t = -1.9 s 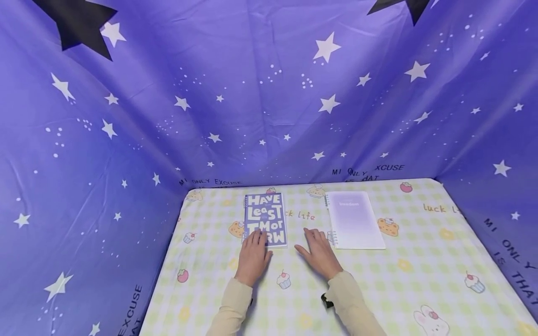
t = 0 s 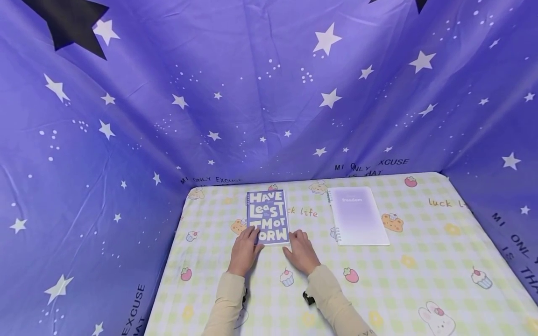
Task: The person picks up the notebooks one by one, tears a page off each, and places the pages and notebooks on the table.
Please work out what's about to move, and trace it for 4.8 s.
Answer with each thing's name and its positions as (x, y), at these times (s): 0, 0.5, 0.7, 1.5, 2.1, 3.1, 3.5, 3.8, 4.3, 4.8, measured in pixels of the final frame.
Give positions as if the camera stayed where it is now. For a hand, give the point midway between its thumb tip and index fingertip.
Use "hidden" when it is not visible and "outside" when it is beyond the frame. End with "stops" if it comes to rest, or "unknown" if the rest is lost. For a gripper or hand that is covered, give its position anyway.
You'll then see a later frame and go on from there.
right hand: (292, 242) (294, 239) (294, 239) (292, 236) (293, 238) (293, 228) (291, 226) (288, 226) (283, 225) (275, 223)

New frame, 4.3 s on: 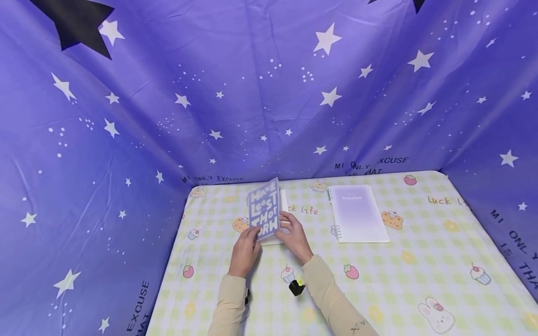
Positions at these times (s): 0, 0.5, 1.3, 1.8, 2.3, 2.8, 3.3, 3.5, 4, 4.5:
purple spiral notebook with large white lettering: (266, 213) (264, 212) (262, 213) (256, 214) (253, 216) (252, 216) (251, 219) stops
left hand: (266, 235) (265, 232) (255, 227) (243, 225) (227, 227) (220, 229) (217, 234) (220, 236) (254, 226) (264, 229)
right hand: (284, 223) (276, 220) (258, 222) (251, 229) (250, 240) (255, 249) (251, 258) (251, 260) (254, 260) (273, 241)

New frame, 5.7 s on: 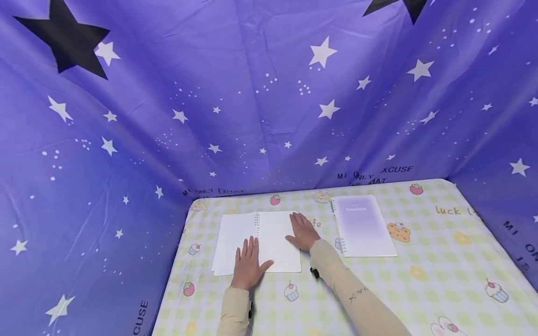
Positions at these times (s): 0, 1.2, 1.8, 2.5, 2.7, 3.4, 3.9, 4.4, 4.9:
right hand: (296, 226) (293, 223) (294, 217) (286, 229) (283, 233) (280, 239) (277, 241) stops

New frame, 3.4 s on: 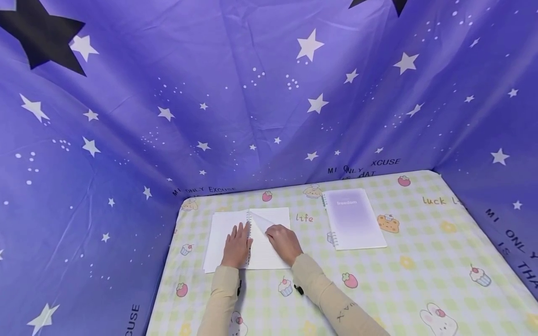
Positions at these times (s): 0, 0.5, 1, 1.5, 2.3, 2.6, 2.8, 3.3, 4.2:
left hand: (256, 232) (257, 231) (257, 231) (258, 230) (257, 232) (256, 232) (256, 232) (254, 237) (261, 254)
right hand: (273, 235) (270, 237) (270, 239) (269, 240) (269, 243) (269, 247) (269, 250) (267, 250) (276, 236)

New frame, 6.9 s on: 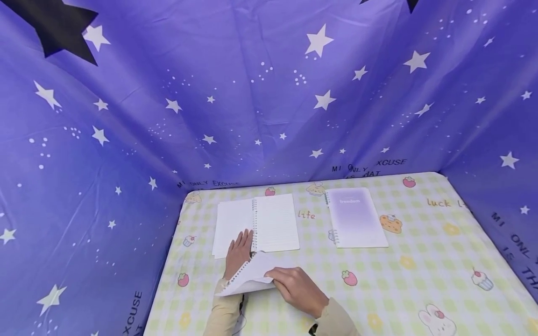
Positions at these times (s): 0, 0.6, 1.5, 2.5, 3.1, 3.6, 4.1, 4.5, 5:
white lined notebook page: (254, 274) (258, 283) (262, 270) (267, 293) (269, 298) stops
left hand: (263, 241) (263, 243) (234, 259) (249, 274) (252, 279) (252, 280) (248, 277) (243, 267) (228, 252)
right hand: (274, 281) (274, 274) (282, 252) (289, 272) (294, 277) (294, 279) (298, 273) (292, 260) (277, 252)

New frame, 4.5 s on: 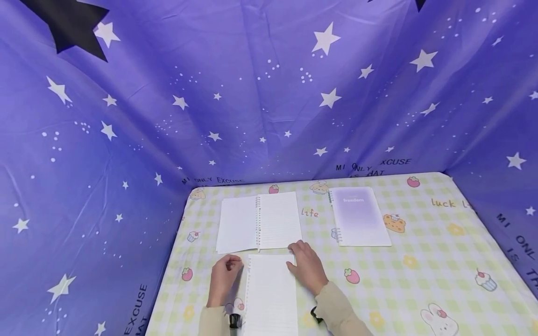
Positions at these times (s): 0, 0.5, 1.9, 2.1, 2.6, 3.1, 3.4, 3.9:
left hand: (246, 263) (232, 249) (225, 243) (225, 243) (223, 241) (221, 240) (222, 238) (222, 235)
right hand: (295, 257) (280, 249) (260, 241) (259, 241) (259, 240) (260, 241) (258, 240) (252, 240)

